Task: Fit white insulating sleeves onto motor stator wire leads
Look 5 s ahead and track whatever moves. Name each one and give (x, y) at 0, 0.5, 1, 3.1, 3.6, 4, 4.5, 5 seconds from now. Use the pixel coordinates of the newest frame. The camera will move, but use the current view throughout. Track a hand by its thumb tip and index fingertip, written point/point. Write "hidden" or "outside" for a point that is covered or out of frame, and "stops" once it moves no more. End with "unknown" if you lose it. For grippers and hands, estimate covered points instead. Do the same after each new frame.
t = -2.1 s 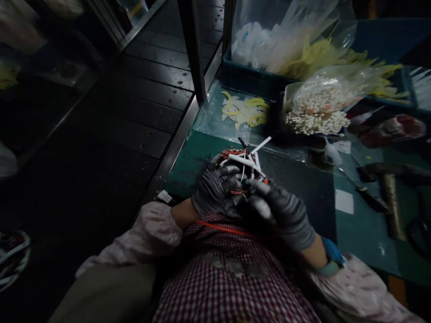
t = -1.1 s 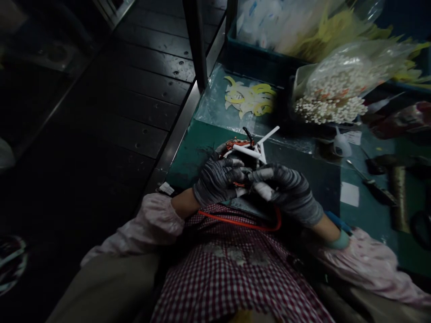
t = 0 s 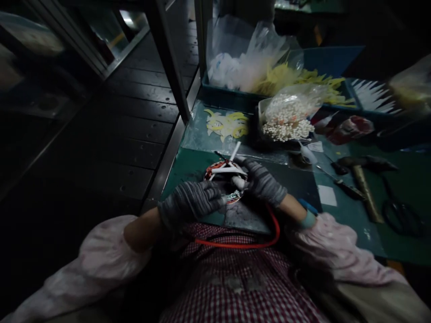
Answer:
thin white cable tie: hidden hidden hidden hidden (242, 217) (238, 217) (230, 209) (228, 207)
left hand: (215, 198)/(231, 197) (222, 205)/(219, 198) (228, 198)/(221, 195) (229, 201)/(223, 196) (231, 205)/(223, 197) (229, 205)/(224, 197) stops
right hand: (231, 178)/(227, 159) (260, 130)/(261, 124) (264, 126)/(269, 118) unknown

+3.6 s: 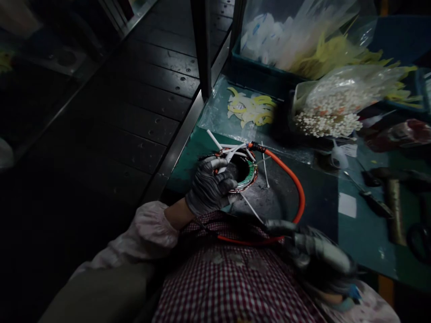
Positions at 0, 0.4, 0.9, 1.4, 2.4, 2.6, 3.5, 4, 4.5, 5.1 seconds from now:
motor stator with orange cable: (236, 170) (237, 169) (238, 169) (233, 169) (237, 171) (235, 170) (227, 167) (234, 170) (242, 189) (264, 180)
small white glue bottle: (339, 158) (339, 158) (339, 158) (339, 158) (339, 158) (339, 158) (337, 158) (271, 205) (259, 215) (281, 209)
thin white cable tie: (252, 209) (249, 208) (240, 199) (239, 197) (241, 186) hidden hidden hidden hidden hidden
used glue nozzle tip: hidden hidden hidden hidden hidden hidden (334, 145) (294, 172) (242, 206) (262, 197)
left hand: (241, 195)/(234, 186) (238, 195)/(234, 185) (238, 195)/(236, 185) (238, 194)/(238, 187) (238, 202)/(237, 188) (238, 199)/(237, 186) (234, 161)/(234, 150) (243, 163)/(239, 151) (234, 202)/(236, 172) (270, 183)/(273, 162)
right hand: (280, 233)/(270, 234) (283, 231)/(262, 231) (252, 217)/(244, 211) (245, 173)/(237, 174) (237, 198)/(231, 193) (233, 204)/(229, 201) (334, 157)/(339, 155) (269, 209)/(269, 195) (248, 217)/(251, 203) (270, 207)/(272, 200)

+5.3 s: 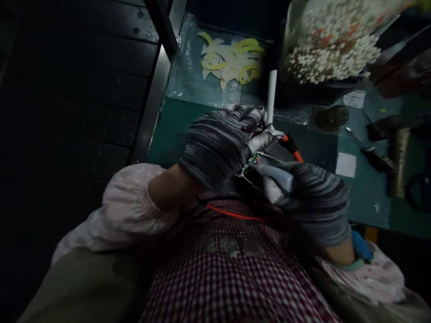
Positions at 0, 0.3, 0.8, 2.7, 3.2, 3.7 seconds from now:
motor stator with orange cable: (258, 145) (259, 139) (248, 137) (34, 61) (48, 118) (48, 118)
small white glue bottle: (277, 176) (278, 155) (330, 148) (343, 111) stops
used glue nozzle tip: (256, 166) (274, 152) (306, 128) hidden hidden hidden
left hand: (267, 139)/(269, 122) (267, 121)/(259, 115) (270, 119)/(242, 115) unknown
right hand: (265, 175)/(265, 166) (267, 157)/(272, 147) (324, 146)/(320, 135) outside (258, 178)/(255, 166) outside/(360, 187)

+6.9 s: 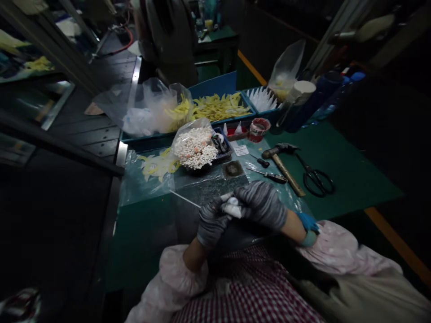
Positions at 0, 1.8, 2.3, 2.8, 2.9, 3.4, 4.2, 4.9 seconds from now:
small white glue bottle: (229, 205) (233, 202) (242, 193) (238, 192) (240, 193) (247, 203) (249, 198) (234, 202)
gray rag: (289, 149) (282, 161) (254, 185) (245, 185) (247, 186) (255, 187) (260, 191) (291, 163)
used glue nozzle tip: hidden (234, 192) (249, 182) hidden hidden hidden hidden hidden
left hand: (234, 208)/(233, 196) (240, 209)/(237, 201) (247, 200)/(247, 190) (238, 201)/(239, 189) (238, 202)/(238, 188) (245, 200)/(256, 206) (250, 205)/(248, 190) (239, 206)/(237, 194)
right hand: (222, 208)/(234, 209) (278, 156)/(288, 155) (247, 179)/(248, 173) (245, 184)/(252, 177) (242, 186)/(251, 174) (252, 190)/(263, 177) (255, 194)/(272, 186) (282, 165)/(283, 159)

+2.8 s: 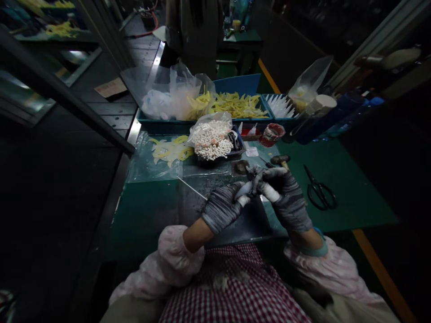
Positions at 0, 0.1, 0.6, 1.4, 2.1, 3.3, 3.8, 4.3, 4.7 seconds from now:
small white glue bottle: (245, 189) (246, 191) (256, 200) (255, 197) (242, 198) (254, 222) (242, 201) (238, 194) (236, 189)
gray rag: (259, 182) (259, 183) (267, 186) (273, 190) (301, 171) stops
used glue nozzle tip: hidden hidden hidden hidden hidden hidden (253, 198) (245, 191) (242, 184)
left hand: (245, 197)/(248, 186) (245, 199)/(246, 186) (256, 196)/(264, 205) (256, 203)/(254, 189) (246, 202)/(245, 191) (259, 226)/(260, 217) (246, 207)/(247, 197) (236, 197)/(241, 189) (232, 192)/(236, 184)
right hand: (259, 181)/(265, 175) (255, 182)/(264, 173) (265, 187)/(276, 178) (267, 192)/(283, 188) (291, 172)/(293, 166) (246, 218)/(255, 222) (244, 203)/(250, 195) (239, 194)/(241, 187) (238, 188)/(239, 184)

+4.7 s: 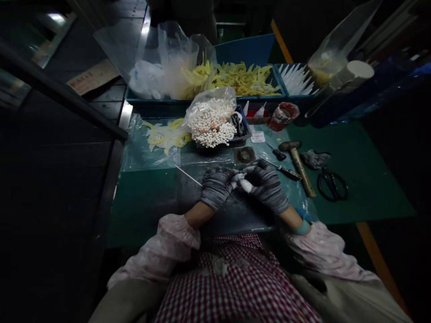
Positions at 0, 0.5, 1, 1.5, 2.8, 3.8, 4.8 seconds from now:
used glue nozzle tip: (245, 174) (247, 173) (248, 175) (261, 161) hidden hidden hidden
white glue nozzle tip: hidden hidden hidden hidden hidden (239, 160) (249, 181)
left hand: (234, 182)/(239, 173) (236, 181)/(237, 174) (238, 182)/(239, 175) (237, 183)/(237, 177) (209, 199)/(214, 187) (237, 183)/(236, 169) (241, 200)/(249, 185)
right hand: (240, 178)/(241, 173) (242, 176)/(241, 172) (240, 178)/(240, 174) (258, 161)/(258, 159) (250, 110)/(256, 106) (227, 169)/(238, 168) (235, 192)/(236, 186)

